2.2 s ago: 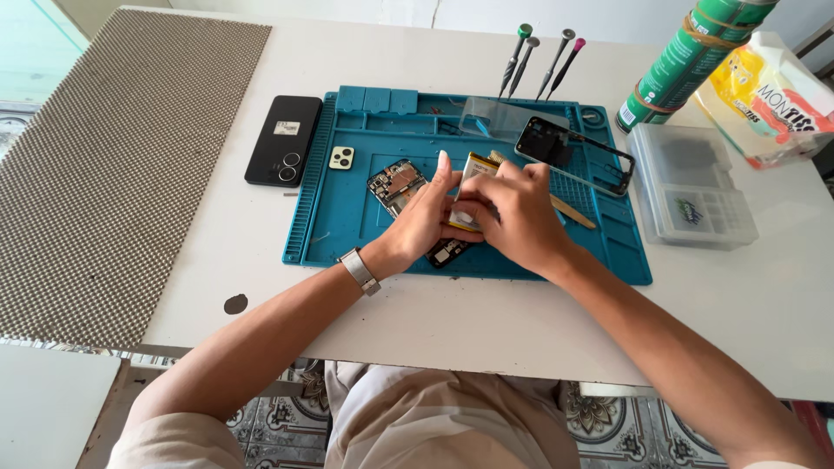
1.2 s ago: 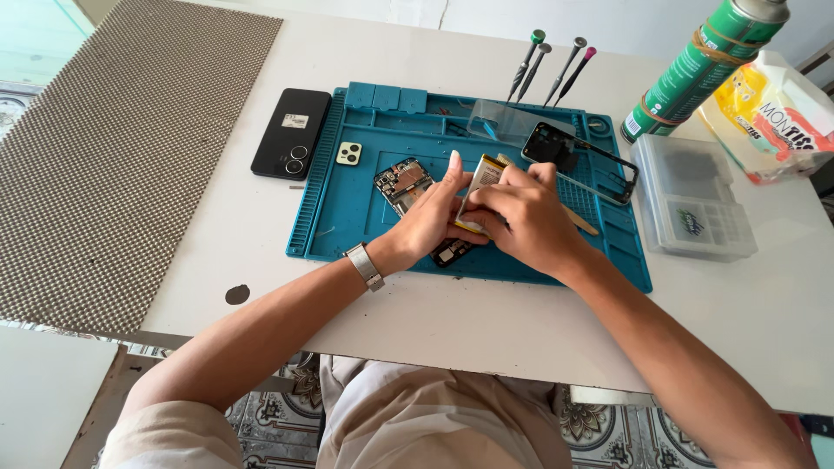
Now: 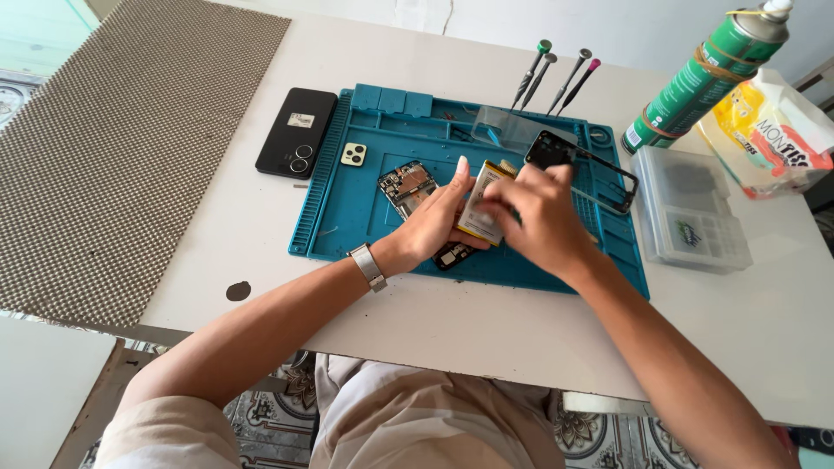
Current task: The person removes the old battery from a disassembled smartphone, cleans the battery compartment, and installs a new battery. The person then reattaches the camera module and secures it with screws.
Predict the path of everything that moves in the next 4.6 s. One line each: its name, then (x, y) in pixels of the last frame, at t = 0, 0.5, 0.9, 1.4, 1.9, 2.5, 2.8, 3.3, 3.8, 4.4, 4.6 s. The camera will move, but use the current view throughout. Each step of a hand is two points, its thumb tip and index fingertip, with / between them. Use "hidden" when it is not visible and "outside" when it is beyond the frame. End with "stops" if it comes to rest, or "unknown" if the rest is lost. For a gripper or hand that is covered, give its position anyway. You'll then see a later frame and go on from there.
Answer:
phone battery with yellow edges: (486, 202) (485, 198) (486, 203) (485, 201) (487, 205) (488, 205) (489, 203) (483, 190) (481, 184) stops
small wad of cleaning tissue: (480, 212) (479, 210) (479, 207) (483, 205) (493, 187) (497, 186) (503, 191) (503, 190) (494, 197) (498, 199) (494, 209)
left hand: (461, 163)/(500, 191) (461, 162)/(500, 193) (462, 164)/(497, 191) (461, 162)/(495, 188) (464, 164)/(499, 184) (463, 165)/(498, 182) (457, 159)/(495, 180) (443, 151)/(482, 169) (441, 150)/(483, 164) (466, 164)/(484, 167) (464, 162)/(486, 167)
right hand: (481, 209)/(488, 206) (470, 221)/(479, 215) (482, 205)/(486, 199) (478, 198)/(486, 195) (490, 182)/(500, 183) (495, 182)/(504, 185) (502, 187)/(512, 189) (502, 185)/(513, 184) (492, 195)/(504, 195) (497, 193)/(508, 191) (490, 206)/(503, 202)

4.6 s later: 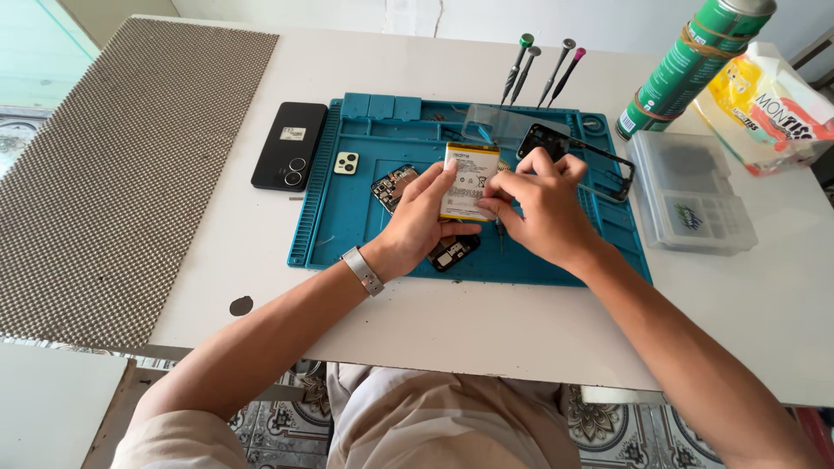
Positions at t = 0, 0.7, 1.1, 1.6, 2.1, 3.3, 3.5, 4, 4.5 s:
small wad of cleaning tissue: (483, 207) (484, 203) (485, 200) (491, 180) (489, 196) (486, 204) (480, 212) (488, 199) (487, 201)
left hand: (449, 163)/(472, 167) (450, 166)/(474, 171) (450, 166)/(474, 172) (461, 175)/(482, 181) (460, 174)/(478, 183) (459, 175)/(480, 187) (457, 172)/(481, 184) (454, 173)/(477, 177) (455, 172)/(480, 178)
right hand: (479, 205)/(491, 200) (483, 200)/(496, 196) (481, 198)/(494, 195) (489, 177)/(496, 173) (487, 193)/(496, 191) (488, 202)/(497, 201) (482, 211)/(492, 208) (492, 194)/(497, 192) (491, 199)/(498, 199)

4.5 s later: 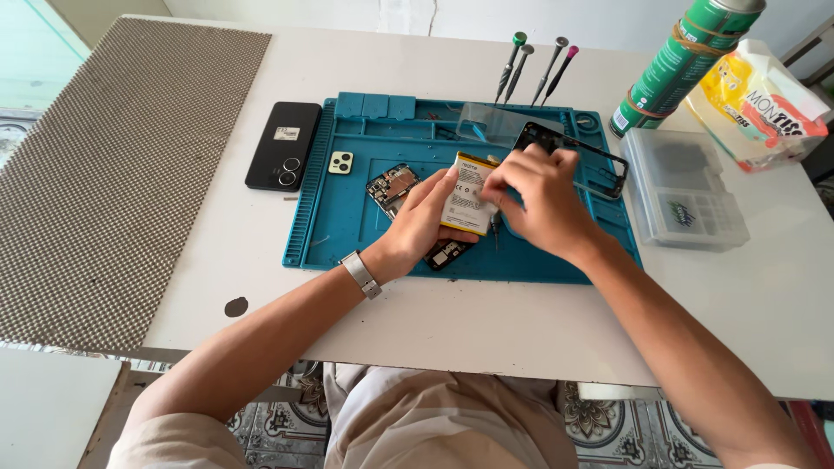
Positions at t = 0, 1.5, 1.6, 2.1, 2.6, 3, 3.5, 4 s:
right hand: (488, 197)/(494, 197) (497, 175)/(499, 149) (500, 171)/(499, 149) (503, 162)/(507, 160) (502, 163)/(507, 166) stops

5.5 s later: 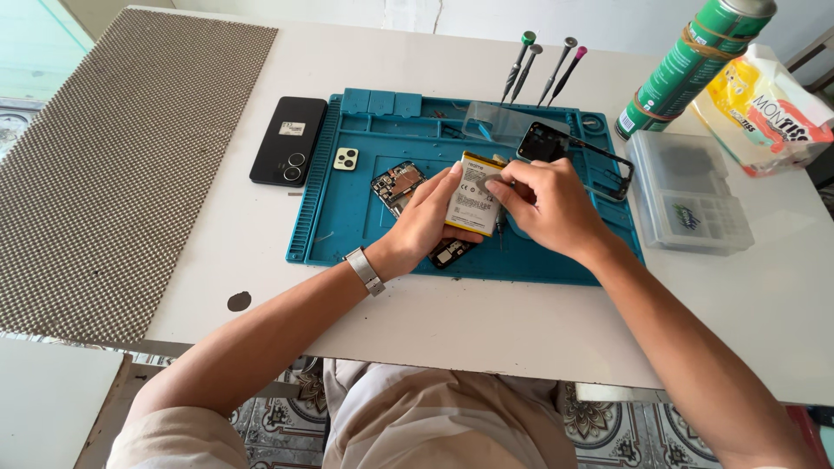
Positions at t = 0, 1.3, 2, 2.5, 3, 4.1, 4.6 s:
phone battery with yellow edges: (477, 193) (482, 194) (481, 194) (484, 193) (483, 192) (469, 180) (459, 161)
small wad of cleaning tissue: (489, 184) (486, 177) (476, 186) (473, 193) (481, 190) (514, 155) (535, 144)
left hand: (457, 167)/(479, 171) (456, 165)/(483, 179) (457, 166)/(488, 185) (459, 165)/(491, 189) (455, 163)/(485, 178) (439, 158)/(469, 165) (457, 172)/(463, 149)
right hand: (491, 186)/(501, 187) (485, 179)/(495, 187) (481, 192)/(493, 198) (479, 201)/(493, 205) (484, 194)/(494, 198) (514, 159)/(525, 177) (529, 143)/(542, 163)

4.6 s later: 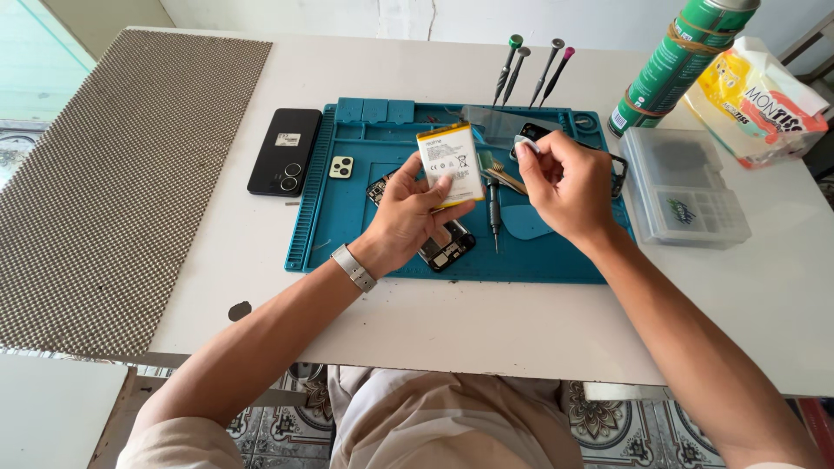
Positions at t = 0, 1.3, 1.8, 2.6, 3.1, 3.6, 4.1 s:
phone battery with yellow edges: (451, 165) (442, 172) (438, 163) (397, 164) (414, 216) (418, 212) (423, 205)
opened smartphone chassis: (422, 220) (422, 220) (422, 220) (439, 208) (444, 187) stops
left hand: (449, 176)/(454, 153) (448, 173)/(442, 163) (442, 161)/(431, 150) (410, 164)/(402, 147) (427, 227)/(428, 194) (424, 226)/(433, 184) (422, 225)/(433, 183)
right hand: (518, 145)/(531, 165) (480, 186)/(488, 188) (487, 183)/(496, 191) (440, 267)/(446, 258) (438, 250)/(439, 236) (427, 254)/(422, 246) (435, 250)/(422, 243)

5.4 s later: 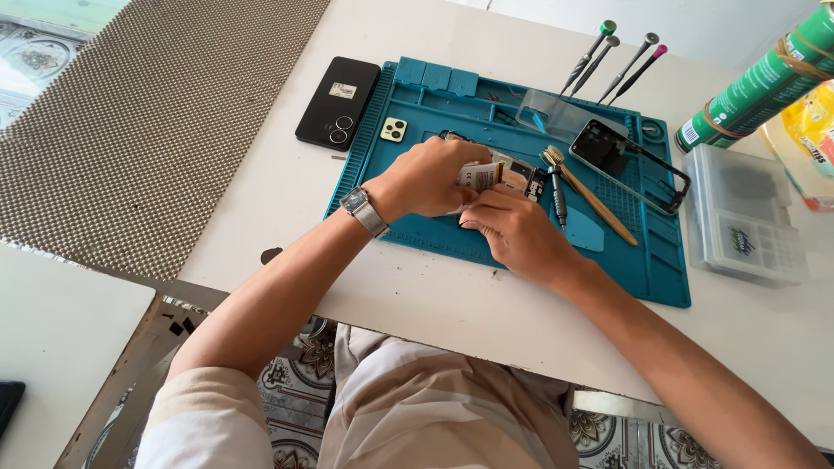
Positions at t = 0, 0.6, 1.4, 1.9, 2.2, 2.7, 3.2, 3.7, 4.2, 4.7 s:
phone battery with yellow edges: (472, 181) (470, 182) (470, 182) (471, 183) (471, 182) (476, 142) (492, 166) (507, 180) (516, 159) (434, 99)
left hand: (466, 203)/(485, 164) (464, 203)/(485, 162) (463, 202)/(488, 163) (467, 202)/(487, 162) (467, 203)/(486, 160) (480, 154)/(472, 120) (505, 167)/(481, 154) (509, 163)/(517, 146) (520, 137)/(521, 125) (452, 80)/(452, 83)
right hand: (467, 226)/(466, 222) (467, 226)/(461, 222) (471, 217)/(466, 209) (464, 225)/(465, 222) (469, 223)/(461, 220) (485, 219)/(485, 216) (530, 186)/(547, 178) (551, 173)/(536, 191) (559, 170)/(541, 184) (527, 187)/(535, 180)

